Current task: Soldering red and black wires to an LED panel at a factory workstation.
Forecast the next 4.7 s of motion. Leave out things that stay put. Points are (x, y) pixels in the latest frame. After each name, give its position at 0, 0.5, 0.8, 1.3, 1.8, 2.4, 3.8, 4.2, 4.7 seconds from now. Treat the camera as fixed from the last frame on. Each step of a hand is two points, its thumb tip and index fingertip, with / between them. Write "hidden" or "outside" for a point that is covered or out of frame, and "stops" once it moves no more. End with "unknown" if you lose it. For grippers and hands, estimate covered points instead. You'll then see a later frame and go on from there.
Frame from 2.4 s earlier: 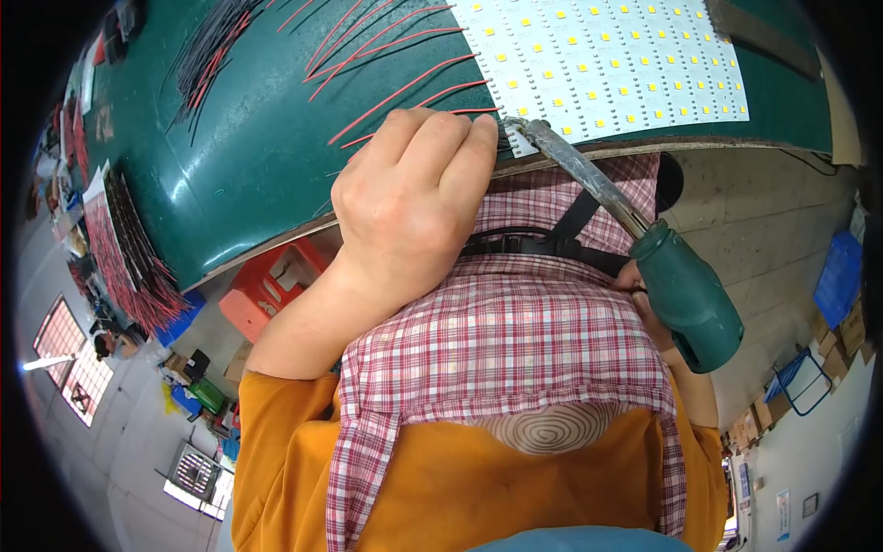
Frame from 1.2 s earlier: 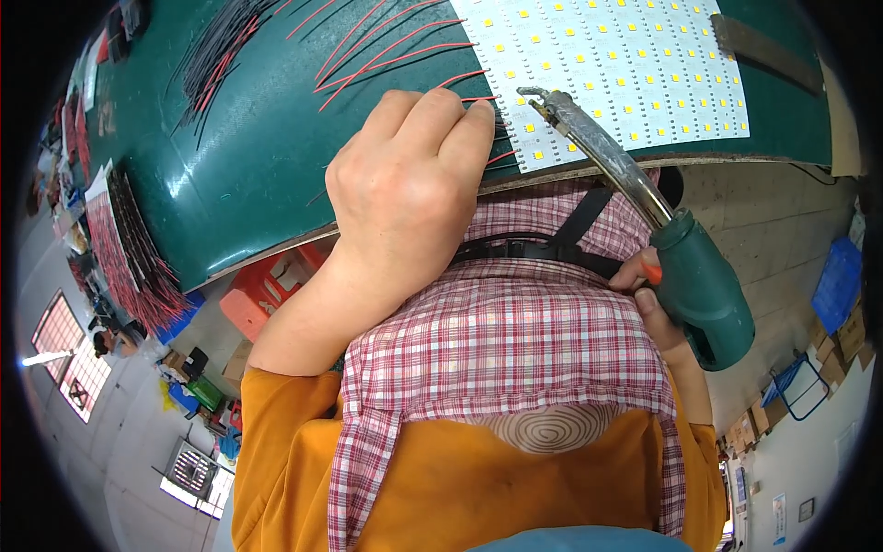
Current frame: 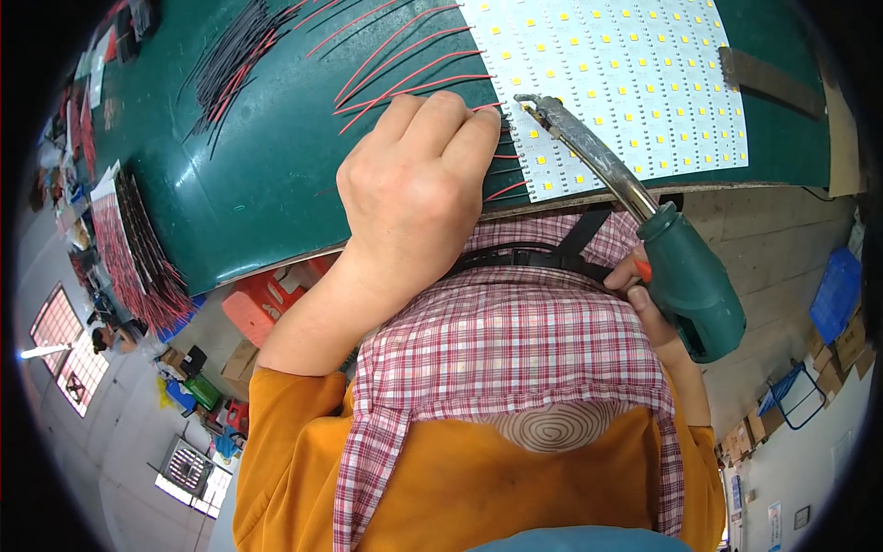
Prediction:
green soldering gun: (666, 235) (652, 225) (666, 219) (655, 200) (649, 215) (656, 196) (643, 170) (658, 168) (651, 158)
left hand: (466, 137)/(483, 117) (452, 107)/(480, 92) (456, 114)/(471, 93) (431, 96)/(458, 72) (445, 97)/(471, 81) (420, 84)/(444, 65) (419, 62)/(438, 43) stops
right hand: (619, 287)/(613, 277) (633, 267)/(607, 245) (620, 267)/(606, 243) (609, 260)/(601, 245) (626, 265)/(604, 242) (609, 258)/(598, 244) (596, 240)/(585, 223) (598, 239)/(589, 225) (602, 238)/(594, 225)

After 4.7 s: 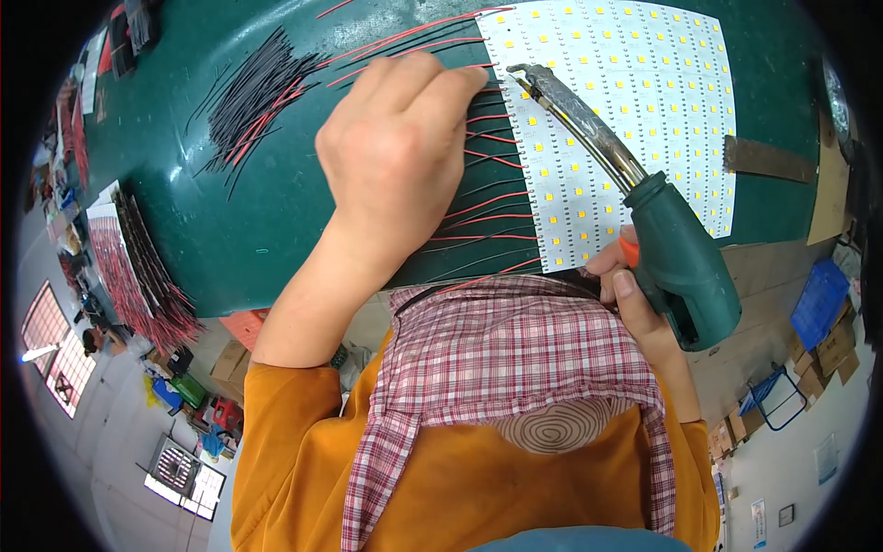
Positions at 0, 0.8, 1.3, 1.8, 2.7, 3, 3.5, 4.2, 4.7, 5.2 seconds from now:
green soldering gun: (655, 204) (666, 209) (661, 188) (649, 206) (667, 186) (663, 224) (672, 215) (678, 206) (673, 189) (654, 186)
left hand: (448, 100)/(469, 84) (458, 101)/(471, 87) (393, 78)/(408, 57) (458, 90)/(478, 75) (432, 73)/(444, 63) (458, 93)/(453, 86) (453, 88)/(449, 84) (303, 65)/(297, 69) (464, 57)/(459, 55) (464, 56)/(458, 50)
right hand: (606, 273)/(600, 262) (612, 276)/(605, 260) (616, 263)/(615, 218) (604, 276)/(599, 263) (613, 263)/(607, 237) (616, 293)/(604, 268) (613, 279)/(607, 258) (628, 274)/(619, 250) (623, 269)/(626, 208) (609, 259)/(606, 236)

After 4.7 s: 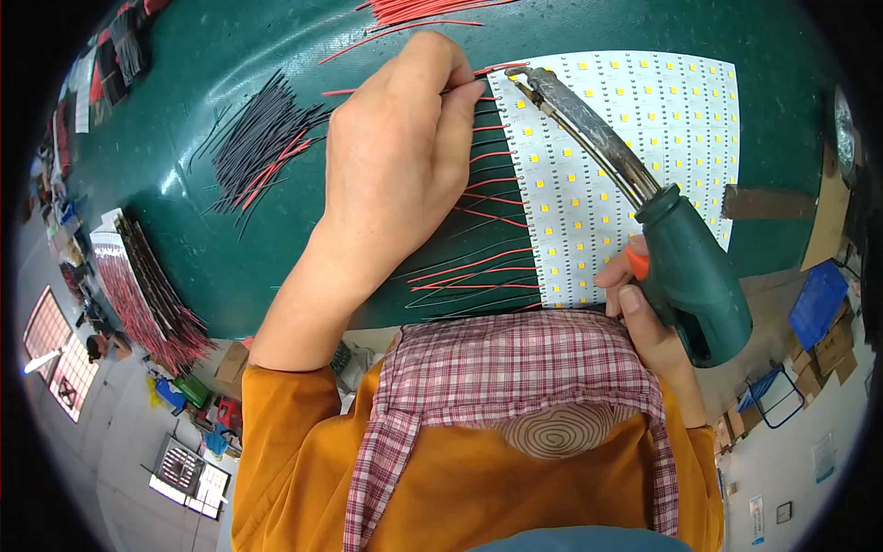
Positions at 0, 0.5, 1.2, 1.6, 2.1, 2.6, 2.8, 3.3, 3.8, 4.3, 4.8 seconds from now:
green soldering gun: (666, 218) (648, 213) (659, 193) (670, 181) (698, 205) (715, 220) (715, 228) (697, 217) (694, 215) (705, 230) (702, 251)
small bunch of red wires: hidden hidden hidden outside outside outside outside outside outside outside (527, 299)
left hand: (463, 89)/(458, 87) (462, 84)/(457, 78) (466, 65)/(459, 61) outside outside outside outside outside outside outside (538, 293)/(543, 283)
right hand: (615, 294)/(620, 236) (602, 283)/(600, 260) (620, 256)/(622, 221) (634, 248)/(641, 218) (650, 265)/(658, 238) (664, 270)/(674, 240) (663, 278)/(683, 249) (652, 274)/(662, 245) (647, 271)/(650, 250) (657, 275)/(662, 252) (640, 317)/(644, 254)

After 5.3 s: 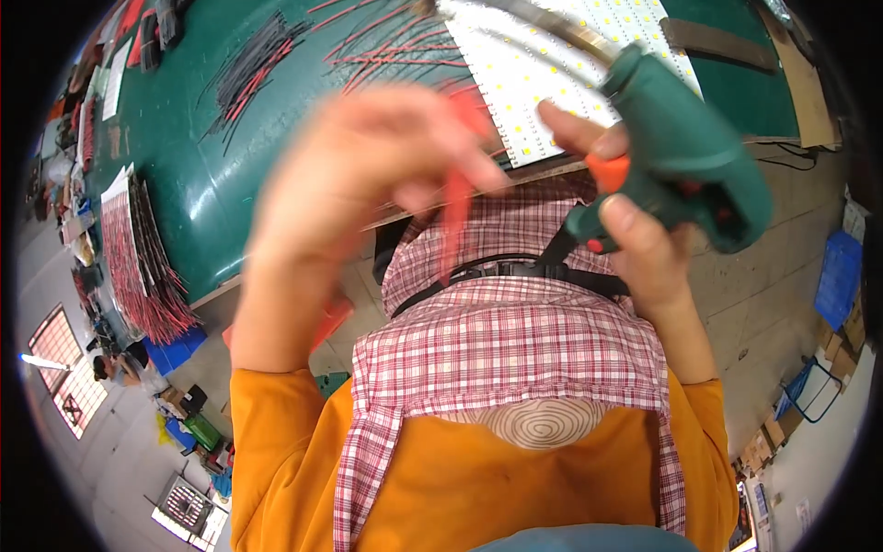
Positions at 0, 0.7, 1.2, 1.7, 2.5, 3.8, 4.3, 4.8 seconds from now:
green soldering gun: (643, 90) (683, 272) (664, 270) (671, 266) (667, 278) (674, 276) (670, 261) (681, 252)
small bunch of red wires: (459, 193) (466, 177) (465, 176) (464, 177) (454, 178) (455, 181) (453, 161) (450, 162)
left hand: (449, 131)/(468, 126) (488, 178)/(517, 160) (495, 176)/(517, 152) (499, 177)/(513, 154) (505, 176)/(515, 159) (499, 179)/(514, 160) (494, 160)/(505, 136) (490, 162)/(506, 138)
right hand: (614, 217)/(596, 138) (640, 320)/(636, 287) (630, 316)/(627, 301) (632, 312)/(623, 308) (629, 320)/(625, 306) (633, 318)/(625, 309) (625, 309)/(621, 306) (631, 310)/(625, 297)

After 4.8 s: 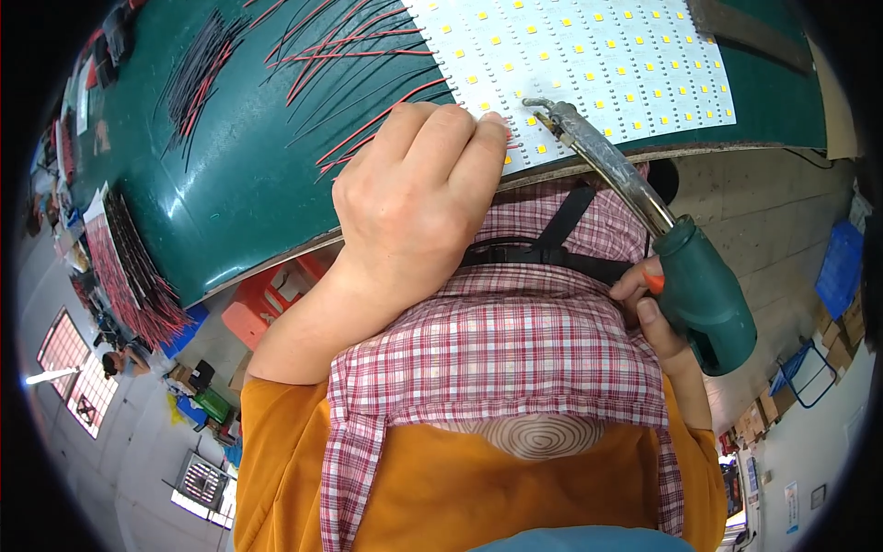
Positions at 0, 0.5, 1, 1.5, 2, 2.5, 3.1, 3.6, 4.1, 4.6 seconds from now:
green soldering gun: (682, 246) (665, 226) (659, 233) (668, 223) (654, 221) (668, 223) (668, 224) (654, 236) (668, 227) (657, 218)
small bunch of red wires: (430, 152) (417, 117) (418, 125) (403, 108) (415, 108) (406, 128) (411, 114) (416, 113) (413, 114) (393, 93)
left hand: (475, 149)/(492, 124) (448, 119)/(466, 97) (458, 128)/(473, 102) (437, 112)/(453, 90) (444, 117)/(460, 86) (440, 131)/(457, 101) (442, 120)/(453, 87) (439, 114)/(463, 92) (438, 117)/(460, 96) (421, 101)/(437, 75)
right hand: (625, 302)/(620, 287) (615, 279)/(609, 275) (621, 288)/(615, 274) (616, 277)/(608, 276) (618, 271)/(615, 254) (613, 282)/(608, 276) (617, 285)/(609, 266) (605, 292)/(603, 263) (617, 280)/(606, 258) (607, 273)/(606, 239)

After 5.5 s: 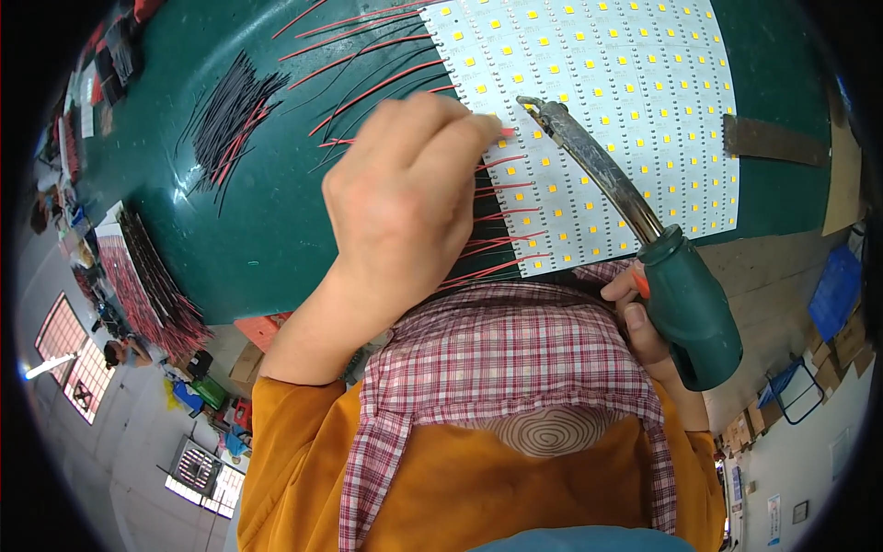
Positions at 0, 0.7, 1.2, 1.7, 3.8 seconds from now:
small bunch of red wires: (439, 144) (432, 131) (432, 117) (428, 133) (436, 107)
left hand: (466, 145)/(487, 128) (462, 134)/(486, 114) (458, 128)/(476, 108) (472, 135)/(497, 116) (483, 112)/(492, 102)

